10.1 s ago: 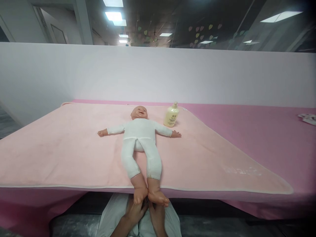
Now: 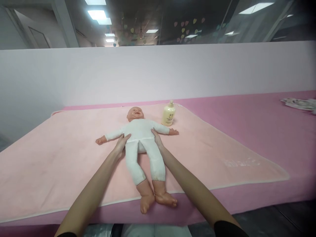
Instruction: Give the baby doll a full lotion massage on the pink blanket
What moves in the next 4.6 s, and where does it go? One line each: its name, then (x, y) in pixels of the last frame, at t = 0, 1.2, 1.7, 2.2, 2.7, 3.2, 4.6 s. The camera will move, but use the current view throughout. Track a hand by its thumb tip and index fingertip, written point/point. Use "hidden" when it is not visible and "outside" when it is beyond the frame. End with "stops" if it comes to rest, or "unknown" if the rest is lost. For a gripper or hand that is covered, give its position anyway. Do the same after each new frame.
baby doll in white bodysuit: (140, 138) hidden (142, 148) stops
left hand: (132, 134)/(132, 133) (142, 107)/(143, 112) (129, 115)/(134, 112) (138, 102)/(137, 97) (133, 112)/(134, 109) (132, 111)/(134, 109) (130, 115)/(133, 110)

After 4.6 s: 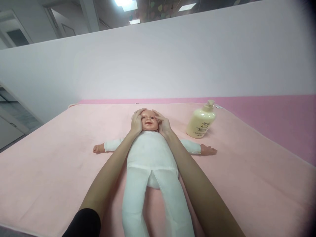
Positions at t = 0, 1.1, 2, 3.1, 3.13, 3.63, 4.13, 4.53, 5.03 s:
left hand: (140, 116)/(146, 109) (152, 128)/(143, 111) (143, 122)/(141, 112) (145, 123)/(140, 113) (145, 123)/(140, 113) (138, 116)/(142, 113) (201, 102)/(218, 109) (195, 102)/(208, 110) (158, 156)/(164, 147)
right hand: (154, 117)/(153, 110) (150, 127)/(155, 112) (154, 122)/(153, 114) (153, 124)/(154, 114) (153, 123)/(154, 114) (167, 108)/(160, 109) (220, 92)/(209, 101) (221, 97)/(207, 99) (228, 87)/(207, 89)

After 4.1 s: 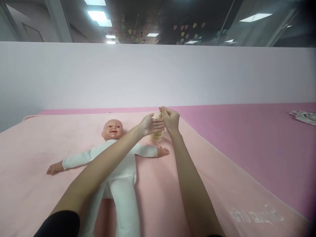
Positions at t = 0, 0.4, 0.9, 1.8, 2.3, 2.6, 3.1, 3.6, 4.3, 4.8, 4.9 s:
baby doll in white bodysuit: (118, 172) (118, 172) (116, 172) (112, 171) (117, 170) (111, 171) (113, 169) (116, 170) (111, 171) (114, 168) (115, 169)
left hand: (153, 114)/(165, 119) (148, 114)/(158, 120) (118, 166)/(125, 156) (102, 157)/(107, 153) (120, 169)/(126, 159) (105, 153)/(108, 145) (101, 153)/(106, 146) (106, 170)/(115, 175) (103, 152)/(108, 144) (99, 157)/(107, 151) (102, 161)/(110, 160)
right hand: (163, 107)/(159, 113) (164, 110)/(158, 111) (159, 106)/(151, 105) (112, 157)/(113, 146) (126, 149)/(125, 145) (110, 167)/(108, 166) (108, 161)/(110, 148) (124, 149)/(126, 142) (112, 165)/(110, 169) (111, 157)/(115, 144) (117, 151)/(121, 141)

